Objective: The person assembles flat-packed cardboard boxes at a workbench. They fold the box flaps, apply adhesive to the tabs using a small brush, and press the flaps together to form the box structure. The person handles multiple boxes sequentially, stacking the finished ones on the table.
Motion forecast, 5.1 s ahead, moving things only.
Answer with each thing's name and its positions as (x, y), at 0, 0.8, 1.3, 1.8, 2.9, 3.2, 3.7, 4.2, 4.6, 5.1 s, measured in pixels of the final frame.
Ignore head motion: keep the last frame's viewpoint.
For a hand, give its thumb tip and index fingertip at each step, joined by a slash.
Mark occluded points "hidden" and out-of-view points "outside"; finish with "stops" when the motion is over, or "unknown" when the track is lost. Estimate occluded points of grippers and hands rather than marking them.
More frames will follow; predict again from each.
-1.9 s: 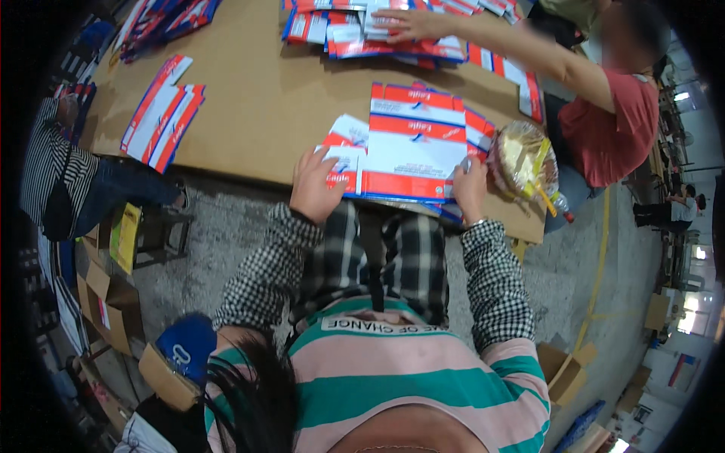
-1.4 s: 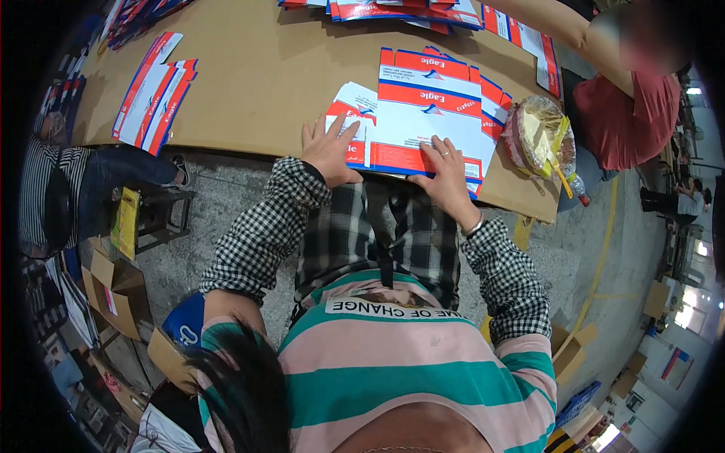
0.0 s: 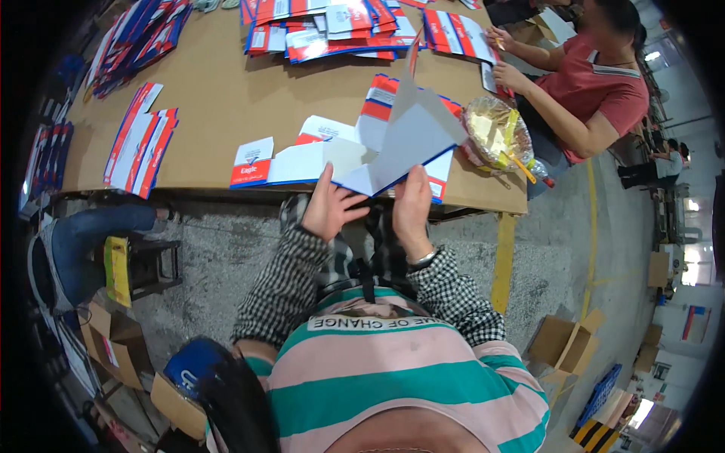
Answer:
red, white and blue Eagle carton: (397, 145) (382, 136) (378, 145) (365, 158) (359, 145) (355, 146) (355, 150) (356, 152) (354, 152) (369, 133)
small yellow glue brush: (521, 168) (521, 168) (521, 168) (521, 168) (521, 168) (522, 148) (481, 124) (489, 123) (504, 118) (348, 149)
left hand: (332, 170)/(351, 177) (320, 181)/(323, 172) (302, 190)/(297, 179) (313, 186)/(309, 173) (291, 187)/(290, 182) (285, 189)/(284, 184) (284, 190)/(287, 188) (285, 191)/(290, 187) (290, 194)/(285, 186) (308, 186)/(310, 177)
right hand: (422, 166)/(405, 171) (368, 194)/(359, 204) (336, 177)/(342, 182) (325, 180)/(316, 173) (531, 181)/(519, 183) (532, 147)/(529, 147) (484, 114)/(486, 118) (497, 113)/(495, 117) (521, 111)/(515, 113) (361, 133)/(357, 137)

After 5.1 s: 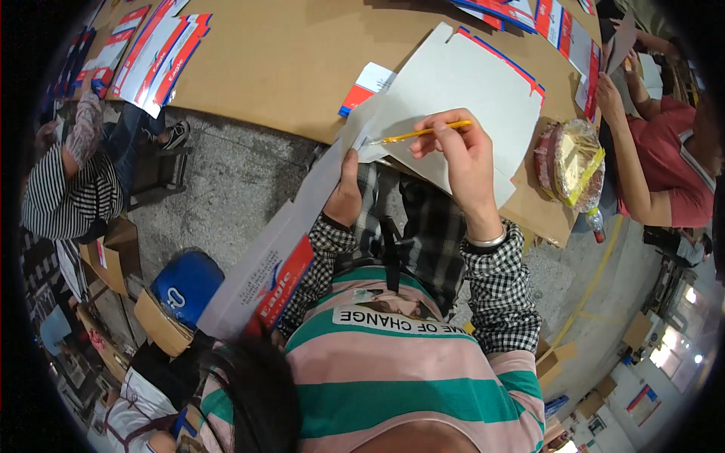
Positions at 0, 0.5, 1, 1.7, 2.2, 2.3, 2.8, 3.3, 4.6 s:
red, white and blue Eagle carton: (442, 111) (443, 97) (445, 96) (456, 110) (360, 84) (341, 105) (374, 117) (380, 126) (401, 172)
small yellow glue brush: (417, 134) (404, 132) (407, 144) (525, 153) (362, 27) (383, 48) (404, 83) (415, 127) (382, 185)
left hand: (351, 151)/(355, 136) (356, 150)/(359, 139) (358, 152)/(363, 141) (366, 143)/(383, 138) (363, 138)/(402, 145) (368, 138)/(406, 141) (436, 165)/(447, 170) (337, 233)/(338, 236) (299, 253)/(335, 244)
right hand: (441, 123)/(433, 124) (411, 124)/(407, 124) (415, 130)/(409, 132) (622, 155)/(588, 135) outside outside (459, 53)/(430, 57) (442, 101)/(425, 108) (419, 137)/(401, 155)

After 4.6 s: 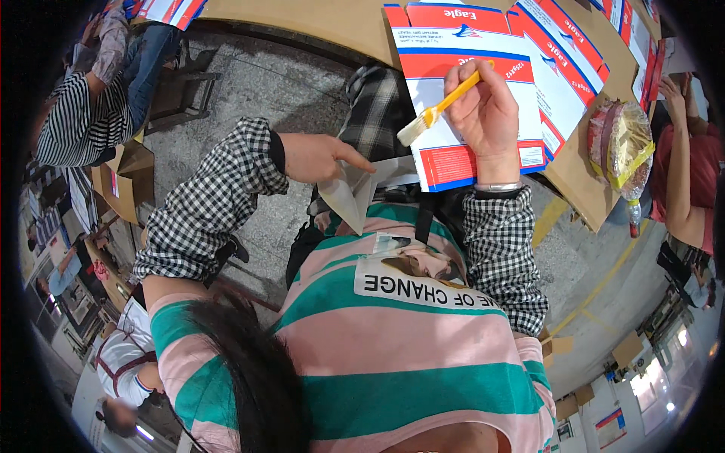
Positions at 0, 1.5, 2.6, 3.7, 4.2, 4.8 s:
red, white and blue Eagle carton: (459, 102) (467, 111) (475, 111) (466, 106) (496, 99) (494, 102)
small yellow glue brush: (439, 108) (378, 171) (380, 175) (473, 89) (440, 82) (436, 80)
left hand: (326, 175)/(369, 172) (340, 178)/(352, 179) (347, 176)/(357, 177) (341, 163)/(371, 157) (352, 121)/(386, 98) (354, 119)/(388, 92)
right hand: (490, 63)/(469, 76) (373, 161)/(376, 166) (382, 177)/(376, 184) (538, 89)/(502, 64) (430, 111)/(398, 70) (424, 123)/(393, 93)

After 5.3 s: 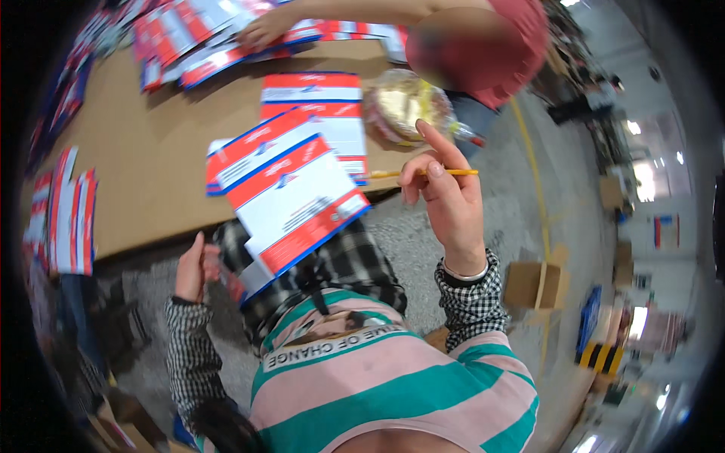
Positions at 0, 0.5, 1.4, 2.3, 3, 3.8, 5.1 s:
red, white and blue Eagle carton: (291, 195) (272, 195) (269, 202) (224, 208) (193, 173) (187, 155) (209, 149)
small yellow glue brush: (417, 173) (421, 207) (423, 200) (493, 143) (418, 103) (401, 111) (336, 180)
left hand: (196, 238)/(213, 255) (200, 250)/(209, 260) (228, 253)/(235, 263) (211, 326)/(223, 321) (233, 278)/(246, 270) (231, 252)/(243, 241) (260, 230)/(250, 215)
right hand: (427, 163)/(414, 126) (437, 198)/(440, 190) (434, 185)/(428, 179) (502, 138)/(494, 139) (410, 105)/(409, 100) (403, 104)/(404, 104) (353, 160)/(349, 166)

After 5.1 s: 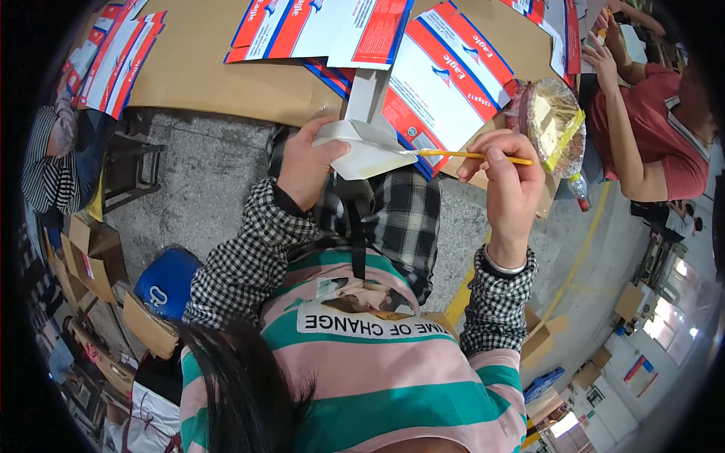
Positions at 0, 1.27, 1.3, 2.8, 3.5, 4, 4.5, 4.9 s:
red, white and blue Eagle carton: (334, 34) hidden hidden (356, 52) stops
small yellow glue brush: (467, 155) (460, 159) (463, 159) (451, 163) (446, 182) (434, 189) (427, 192) (441, 194)
right hand: (496, 149)/(488, 150) (481, 146)/(473, 150) (481, 145)/(473, 149) (469, 158)/(464, 160) (456, 177)/(454, 178) (446, 187)/(443, 188) (440, 190)/(439, 190) (455, 193)/(454, 193)

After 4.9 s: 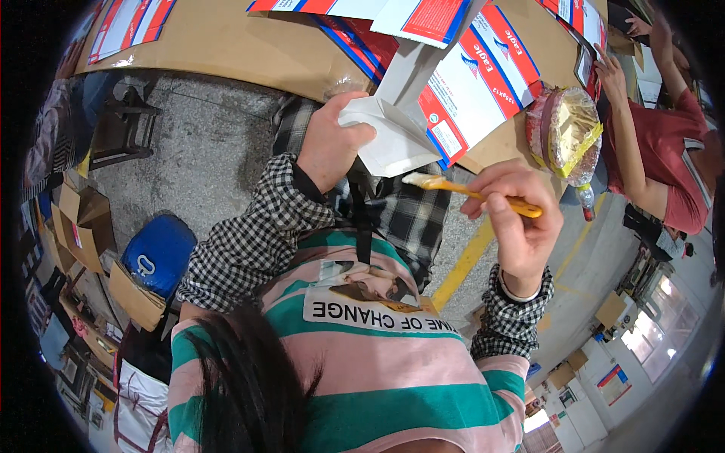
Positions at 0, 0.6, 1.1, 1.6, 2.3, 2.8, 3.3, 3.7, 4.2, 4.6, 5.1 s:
red, white and blue Eagle carton: (387, 25) (388, 19) (346, 1) (346, 1) outside outside (318, 21) (319, 21) (324, 6) (337, 4) (335, 3)
small yellow glue brush: (471, 194) (481, 180) (539, 176) (584, 102) outside outside outside (389, 14) (445, 42) (481, 72) (499, 96)
left hand: (371, 132)/(371, 100) (368, 134)/(369, 103) (246, 92)/(254, 97) (331, 166)/(263, 118) (339, 131)/(263, 88) (321, 130)/(259, 81) (257, 138)/(221, 77) (252, 134)/(228, 73) (210, 81)/(215, 27) (234, 69)/(228, 23) (250, 58)/(227, 25)
right hand: (486, 195)/(485, 195) (500, 180)/(495, 180) (568, 186)/(563, 174) (533, 95)/(561, 64) (356, 44)/outside outside (345, 77)/(345, 15) (337, 83)/(345, 21) (363, 85)/(403, 23) (403, 97)/(452, 46) (430, 108)/(481, 64)

